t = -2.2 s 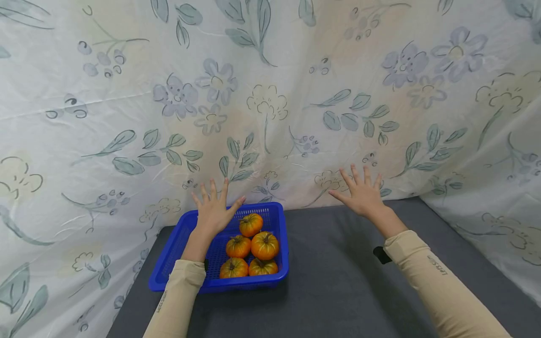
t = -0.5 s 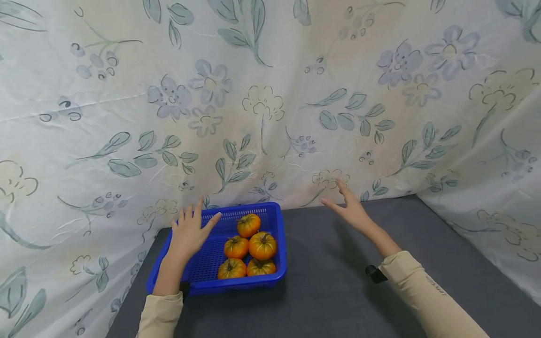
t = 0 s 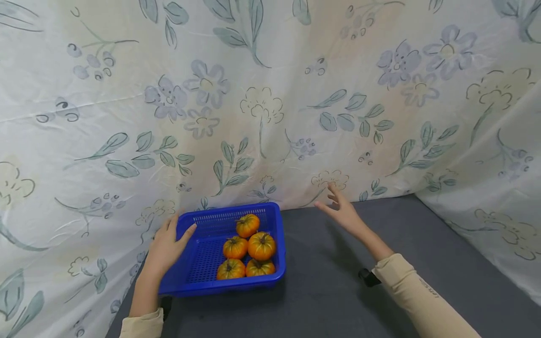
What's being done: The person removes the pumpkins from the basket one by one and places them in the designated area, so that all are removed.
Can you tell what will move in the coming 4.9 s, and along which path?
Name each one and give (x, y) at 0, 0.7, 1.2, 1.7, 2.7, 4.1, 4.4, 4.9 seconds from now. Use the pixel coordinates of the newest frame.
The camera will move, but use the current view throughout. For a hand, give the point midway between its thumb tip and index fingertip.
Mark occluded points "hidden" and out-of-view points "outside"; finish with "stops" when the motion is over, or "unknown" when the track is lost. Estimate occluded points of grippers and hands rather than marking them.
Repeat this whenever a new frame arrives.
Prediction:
left hand: (186, 220) (163, 237) (158, 248) (162, 249) stops
right hand: (325, 191) (312, 199) (300, 209) (288, 217) (270, 226) (258, 232) (258, 233) (255, 238)

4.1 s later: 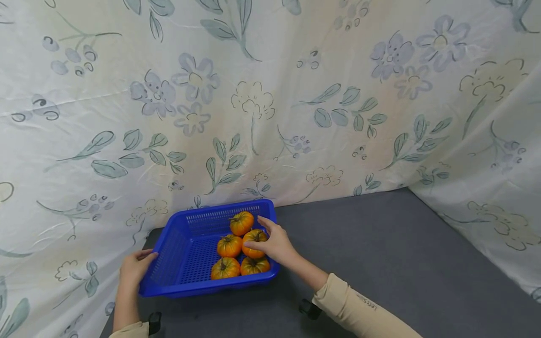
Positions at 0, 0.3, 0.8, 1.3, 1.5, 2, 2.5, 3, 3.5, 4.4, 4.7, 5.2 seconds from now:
small orange pumpkin: (255, 243) (255, 243) (254, 243) (250, 243) (245, 244) (241, 248) (239, 249) (239, 247) (244, 235) (256, 217) (265, 212) (277, 207)
right hand: (252, 230) (252, 231) (249, 236) (246, 237) (248, 238) (243, 243) (241, 246) (240, 244) (245, 233) (260, 214) (268, 209) (281, 205)

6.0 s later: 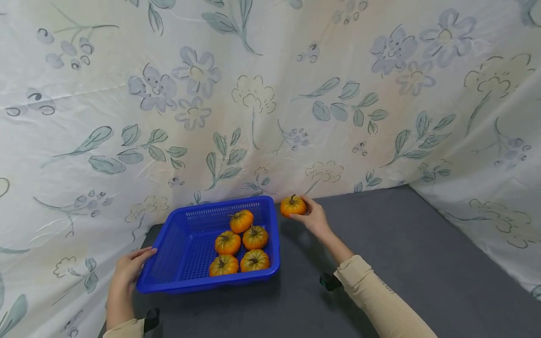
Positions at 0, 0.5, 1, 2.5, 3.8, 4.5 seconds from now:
small orange pumpkin: (293, 207) (299, 213) (303, 217) stops
right hand: (297, 205) (303, 211) (308, 216) (309, 211) (269, 205) (249, 220)

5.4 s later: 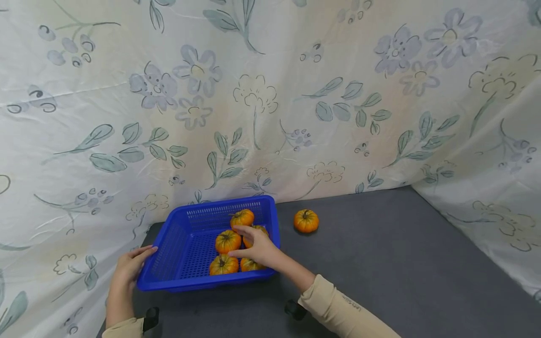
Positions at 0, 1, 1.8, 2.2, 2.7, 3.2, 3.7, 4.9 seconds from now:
right hand: (232, 239) (222, 259) (222, 262) (223, 263) (223, 265) (223, 266) (224, 265) (223, 260)

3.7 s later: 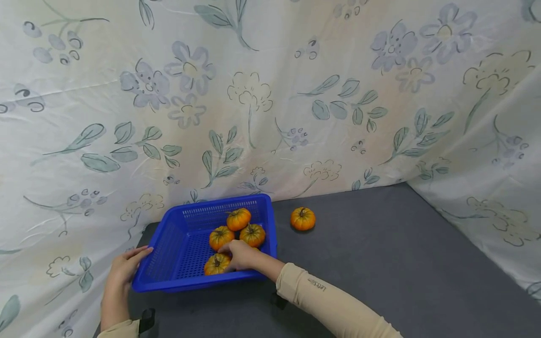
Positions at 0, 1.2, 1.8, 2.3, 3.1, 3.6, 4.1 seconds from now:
small orange pumpkin: (218, 266) (216, 261) (221, 253) (229, 242) (250, 219) (268, 207) (284, 202)
right hand: (221, 265) (219, 260) (225, 251) (232, 240) (256, 217) (275, 205) (292, 202)

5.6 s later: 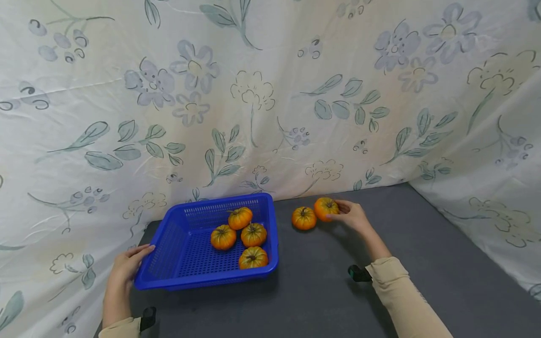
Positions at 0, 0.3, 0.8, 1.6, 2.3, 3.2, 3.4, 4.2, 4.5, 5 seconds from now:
right hand: (333, 208) (336, 211) (339, 214) (339, 212) (337, 202) (312, 196) (307, 197) (281, 207) (270, 212) (255, 224)

